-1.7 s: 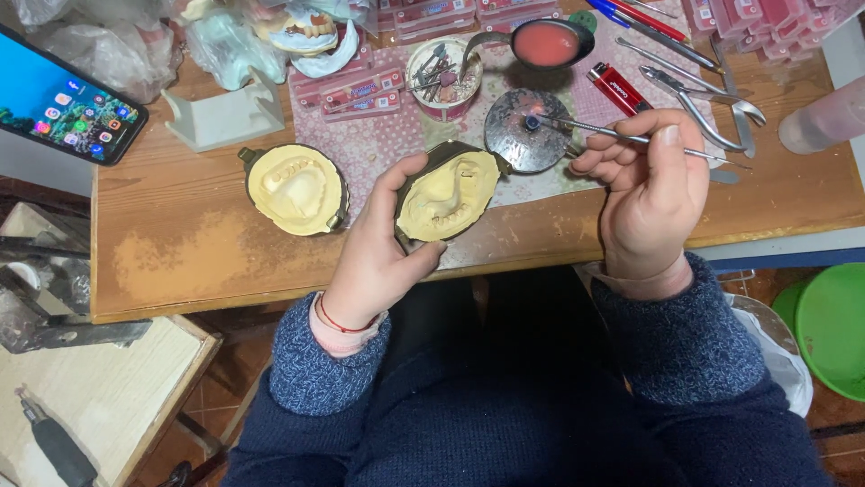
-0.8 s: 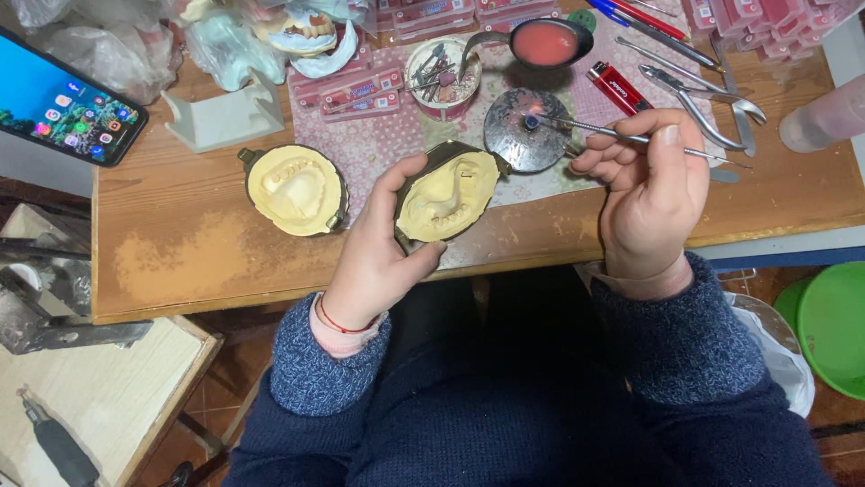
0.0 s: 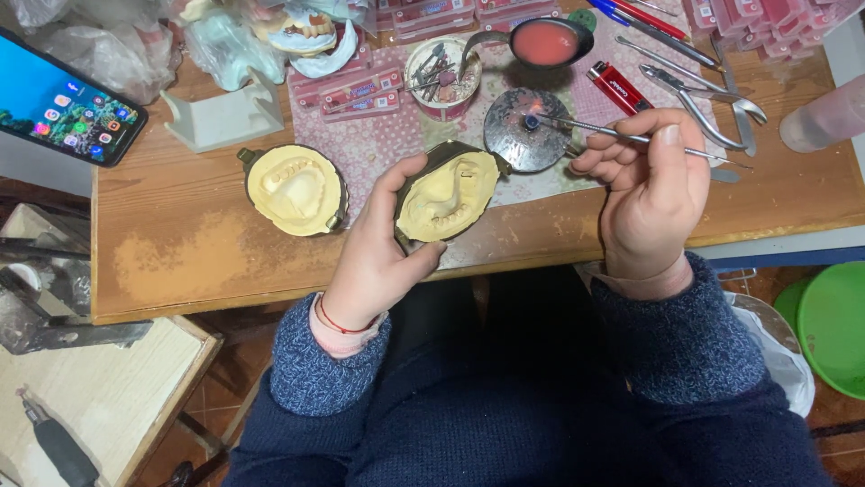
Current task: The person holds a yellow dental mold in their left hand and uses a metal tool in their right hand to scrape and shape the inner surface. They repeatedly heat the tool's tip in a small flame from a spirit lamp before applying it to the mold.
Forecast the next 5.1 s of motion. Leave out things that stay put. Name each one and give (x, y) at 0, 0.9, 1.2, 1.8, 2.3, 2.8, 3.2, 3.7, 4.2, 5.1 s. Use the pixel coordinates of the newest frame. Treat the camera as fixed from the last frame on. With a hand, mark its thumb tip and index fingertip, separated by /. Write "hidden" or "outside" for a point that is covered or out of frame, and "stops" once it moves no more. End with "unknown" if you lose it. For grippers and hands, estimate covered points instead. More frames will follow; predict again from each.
thin metal wax carving tool: (645, 141) (644, 139) (628, 181) (548, 251) (523, 255) (505, 218) (510, 201) (509, 239) (507, 205) (526, 199)
right hand: (677, 123)/(630, 132) (677, 123)/(631, 131) (663, 172)/(614, 173) (555, 244)/(531, 239) (528, 244)/(512, 245) (473, 208)/(489, 222) (478, 192)/(480, 206) (486, 232)/(469, 231) (478, 208)/(474, 209) (510, 180)/(501, 198)

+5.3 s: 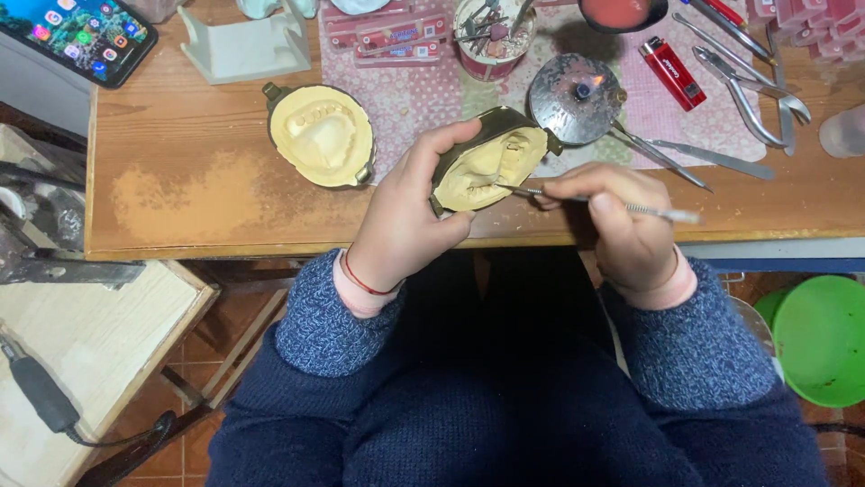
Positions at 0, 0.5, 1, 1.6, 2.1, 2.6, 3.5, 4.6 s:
thin metal wax carving tool: (597, 202) (593, 229) (593, 220) (585, 246) (617, 225) (630, 198) (697, 122) (697, 121)
left hand: (463, 208)/(468, 124) (464, 207)/(466, 125) (464, 208)/(469, 128) (459, 210)/(474, 131) (462, 208)/(458, 120) (464, 208)/(448, 119) (472, 214)/(462, 106) (473, 214)/(473, 111)
right hand: (594, 196)/(556, 192) (586, 228)/(554, 214) (584, 211)/(555, 205) (577, 241)/(553, 227) (599, 209)/(574, 216) (634, 174)/(605, 184) (732, 103)/(690, 116) (739, 110)/(685, 119)

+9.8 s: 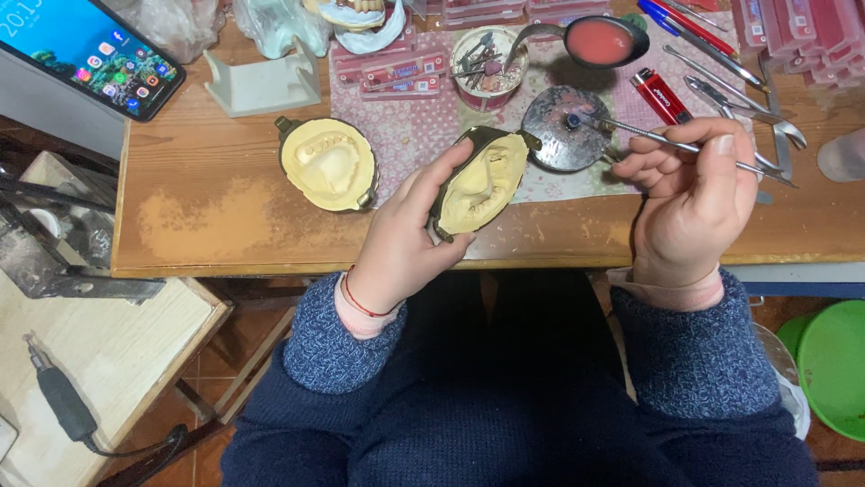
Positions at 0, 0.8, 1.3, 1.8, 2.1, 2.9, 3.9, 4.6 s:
thin metal wax carving tool: (688, 149) (688, 149) (688, 148) (688, 148) (688, 148) (688, 148) (688, 149) (617, 222)
right hand: (730, 136)/(679, 148) (729, 136)/(678, 142) (729, 137)/(678, 143) (728, 137)/(678, 146) (732, 136)/(679, 144) (731, 137)/(678, 143) (730, 138)/(677, 149) (665, 215)/(617, 209)

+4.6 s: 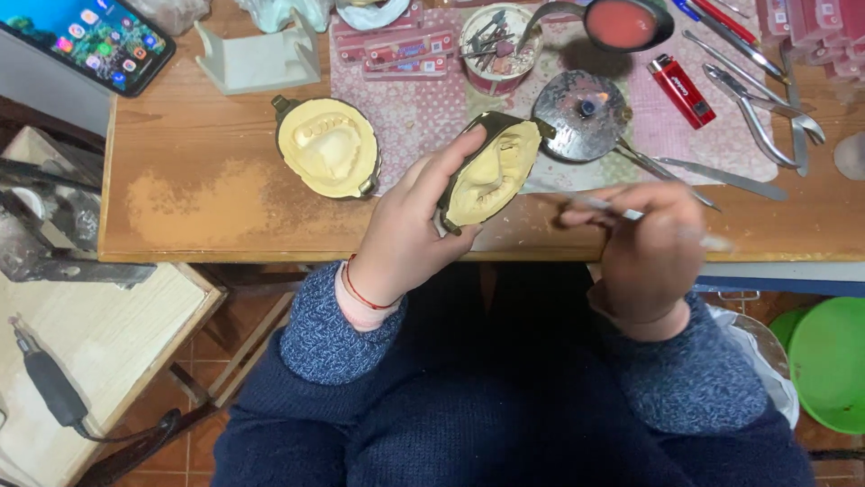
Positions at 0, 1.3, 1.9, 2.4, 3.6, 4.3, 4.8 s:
thin metal wax carving tool: (630, 216) (559, 211) (566, 207) (553, 225) (580, 178) (599, 237) (584, 220)
left hand: (474, 224)/(476, 129) (472, 221)/(460, 121) (471, 221)/(453, 118) (470, 223)/(459, 120) (466, 222)/(460, 124) (464, 224)/(469, 133) (460, 224)/(455, 126)
right hand: (682, 211)/(630, 203) (530, 192)/(537, 208) (535, 185)/(523, 197) (534, 217)/(510, 207) (547, 163)/(544, 181) (583, 240)/(551, 226) (564, 202)/(545, 211)

